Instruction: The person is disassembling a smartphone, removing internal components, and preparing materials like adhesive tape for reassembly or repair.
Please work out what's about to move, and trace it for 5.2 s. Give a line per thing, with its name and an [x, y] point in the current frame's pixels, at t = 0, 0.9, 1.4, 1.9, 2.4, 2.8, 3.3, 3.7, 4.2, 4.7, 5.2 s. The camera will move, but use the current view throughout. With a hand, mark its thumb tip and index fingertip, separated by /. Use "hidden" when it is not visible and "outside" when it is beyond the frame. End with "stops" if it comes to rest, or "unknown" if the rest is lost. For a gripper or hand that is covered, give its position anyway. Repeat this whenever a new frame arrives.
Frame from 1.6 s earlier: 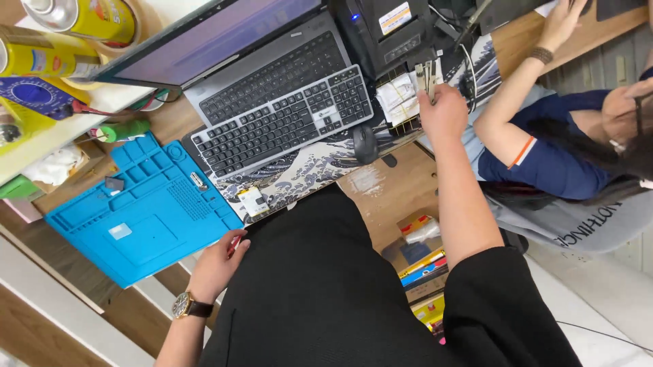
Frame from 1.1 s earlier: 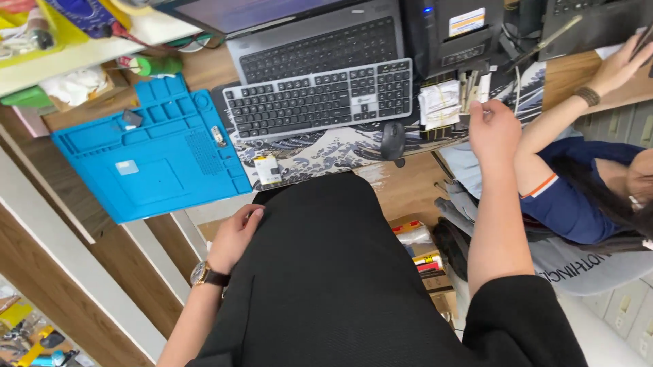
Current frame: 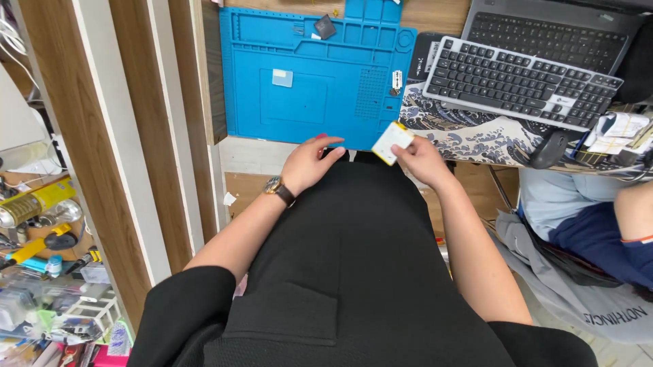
white and yellow phone battery: [392, 143] [281, 163] [274, 171] [234, 238] [157, 283] [156, 289] [128, 257] [160, 202] [246, 165] [229, 133] [202, 141]
red tape roll: [321, 141] [279, 161] [258, 171] [197, 240] [153, 291] [153, 293] [114, 255] [142, 194] [231, 144] [220, 114] [192, 125]
small dark square phone part: [324, 28] [324, 28] [331, 22] [244, 106] outside outside hidden hidden hidden hidden hidden
small clear plastic case: [282, 77] [282, 77] [282, 77] [282, 77] [282, 77] [282, 77] [282, 77] [282, 77] [277, 84] [354, 86] hidden
left hand: [341, 147]/[342, 139] [273, 164]/[278, 161] [266, 174]/[274, 175] [229, 246]/[237, 239] [153, 290]/[167, 293] [153, 294]/[165, 301] [122, 264]/[128, 271] [152, 210]/[148, 217] [236, 162]/[233, 163] [222, 130]/[221, 137] [197, 142]/[198, 150]
right hand: [391, 146]/[394, 148] [323, 23]/[316, 12] [328, 23]/[328, 12] [243, 113]/[239, 98] outside outside [109, 230]/[111, 219] [261, 145]/[267, 129] [277, 85]/[274, 69] [353, 62]/[350, 64] [319, 4]/outside

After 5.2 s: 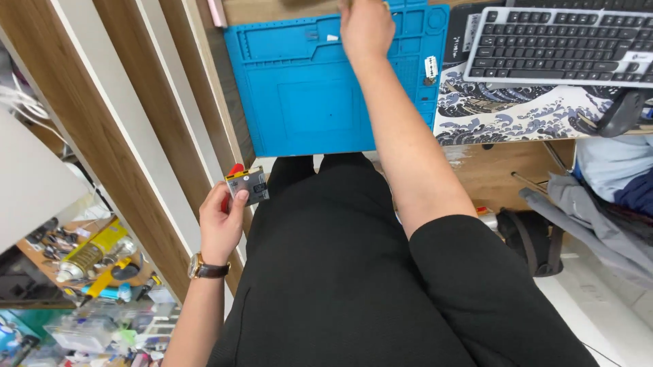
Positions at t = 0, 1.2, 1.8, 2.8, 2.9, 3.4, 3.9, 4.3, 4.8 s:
white and yellow phone battery: [248, 187] [254, 187] [249, 178] [236, 172] [241, 172] [269, 165] [267, 168] [262, 182] [225, 266]
red tape roll: [235, 173] [234, 175] [225, 177] [218, 163] [223, 161] [250, 150] [246, 160] [232, 184] hidden
glue tube: outside outside outside outside outside outside outside [334, 83] [164, 248]
left hand: [244, 192]/[245, 196] [247, 193]/[244, 205] [240, 192]/[243, 183] [232, 179]/[233, 186] [237, 178]/[237, 187] [263, 171]/[261, 177] [264, 177]/[263, 184] [255, 193]/[252, 188] [223, 269]/[227, 264]
right hand: [341, 1]/outside outside outside [346, 59]/[340, 47] [377, 65]/[373, 57] outside [388, 18]/[398, 25] [332, 94]/[349, 93] [160, 251]/[174, 246]

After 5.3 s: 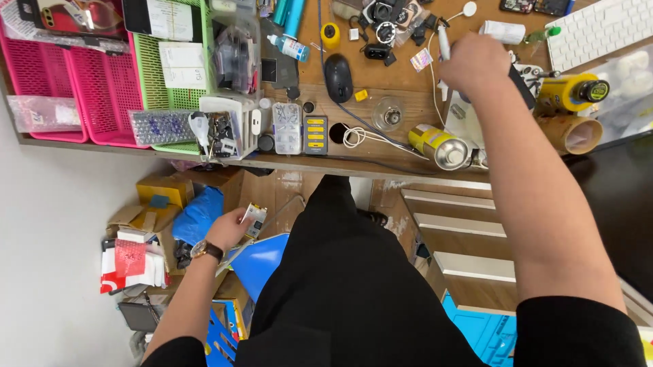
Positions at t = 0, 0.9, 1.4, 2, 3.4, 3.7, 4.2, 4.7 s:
white and yellow phone battery: [254, 220] [463, 279] outside outside outside outside outside outside
red tape roll: hidden [469, 286] outside outside outside outside outside outside
small clear plastic case: hidden [523, 356] hidden hidden outside stops
glue tube: [444, 51] [415, 78] [415, 78] [415, 78] [415, 78] [415, 78] hidden hidden
left hand: [251, 216]/[253, 215] [470, 274]/[468, 272] outside outside outside outside outside outside
right hand: [449, 67]/[461, 66] [532, 359]/[526, 318] outside outside [523, 313]/[527, 311] outside outside outside

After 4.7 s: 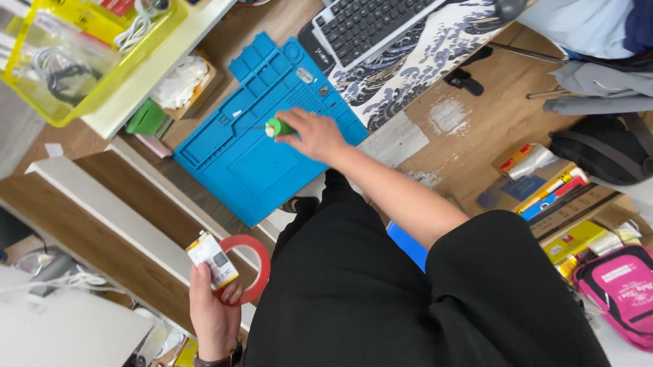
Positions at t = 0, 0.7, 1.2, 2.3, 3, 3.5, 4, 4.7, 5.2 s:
white and yellow phone battery: [212, 261] [216, 307] [207, 304] [219, 251] [199, 277] [240, 251] [275, 302] [277, 343] [276, 347]
red tape roll: [239, 269] [236, 308] [230, 304] [240, 262] [222, 284] [253, 266] [274, 317] [272, 358] [260, 366]
green bottle: [280, 127] [198, 119] [193, 116] stops
grey keyboard with black keys: [372, 22] [372, 22] [372, 22] [366, 36] [359, 36] [349, 19] [349, 19] hidden hidden
blue folding chair: [408, 245] [408, 245] [408, 245] [408, 245] [408, 245] [408, 245] [408, 245] [437, 316] [413, 242]
left hand: [201, 265]/[210, 248] [210, 316]/[214, 300] [197, 311]/[202, 293] [210, 257]/[211, 240] [191, 285]/[194, 267] [232, 256]/[237, 234] [269, 309]/[274, 289] [275, 349]/[276, 332] [272, 348]/[277, 339]
right hand: [276, 137]/[276, 112] [204, 113]/[194, 114] [285, 172]/[282, 167] [363, 91]/[358, 75] [357, 102]/[344, 66] [394, 175]/[393, 168] [392, 334]/[388, 329] [452, 349]/[448, 350] [401, 270]/[403, 270]

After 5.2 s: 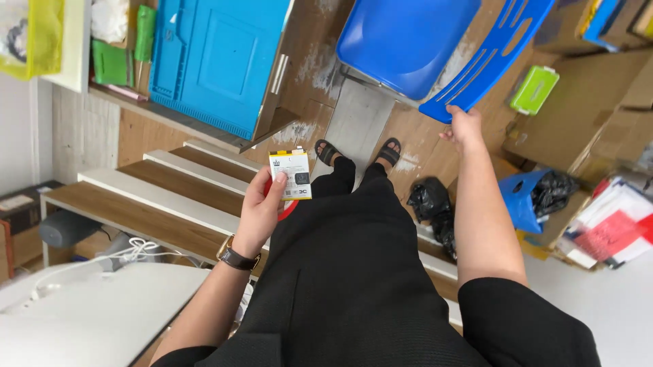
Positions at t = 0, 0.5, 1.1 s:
white and yellow phone battery: [291, 175] [251, 190] [255, 177]
red tape roll: [282, 202] [251, 219] [260, 205]
blue folding chair: [439, 46] [381, 8] outside
left hand: [282, 172]/[291, 170] [242, 189]/[253, 185] [248, 180]/[257, 174]
right hand: [448, 105]/[454, 109] [374, 84]/[386, 82] [300, 63]/[299, 63]

